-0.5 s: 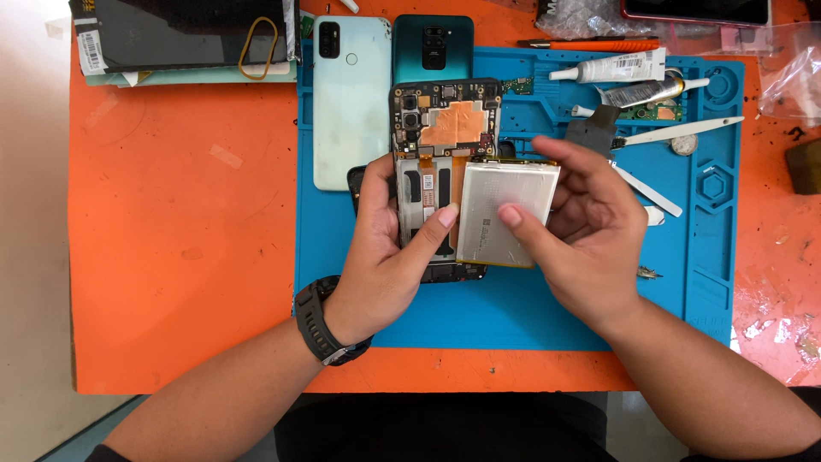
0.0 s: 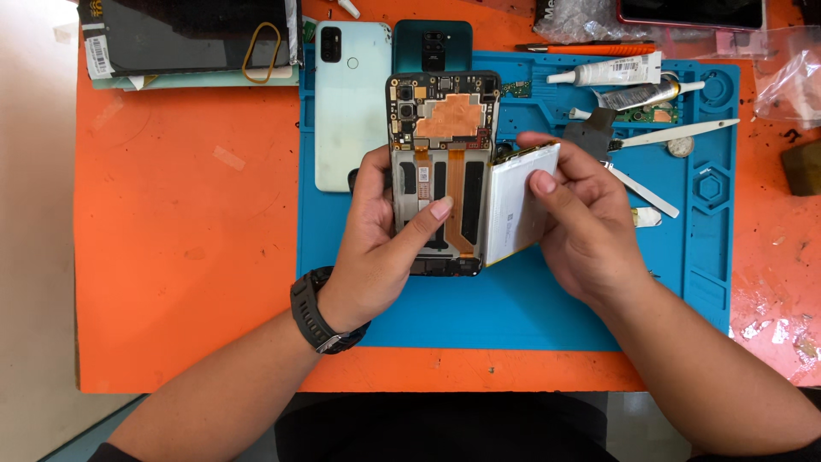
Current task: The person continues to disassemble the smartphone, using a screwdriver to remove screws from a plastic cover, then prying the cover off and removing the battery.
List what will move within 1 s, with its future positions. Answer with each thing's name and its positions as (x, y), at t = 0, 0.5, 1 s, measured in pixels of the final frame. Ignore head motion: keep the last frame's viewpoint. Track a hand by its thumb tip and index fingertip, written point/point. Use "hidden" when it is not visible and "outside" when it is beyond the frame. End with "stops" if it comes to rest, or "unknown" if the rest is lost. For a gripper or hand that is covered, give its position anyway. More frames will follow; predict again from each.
opened smartphone with exposed circuit board: (440, 175) (423, 182) (417, 175)
silver phone battery: (520, 204) (533, 233) (611, 176)
left hand: (442, 205)/(419, 149) (433, 188)/(411, 147) (425, 187)/(401, 148)
right hand: (539, 177)/(523, 140) (521, 240)/(524, 213) (633, 167)/(584, 128)

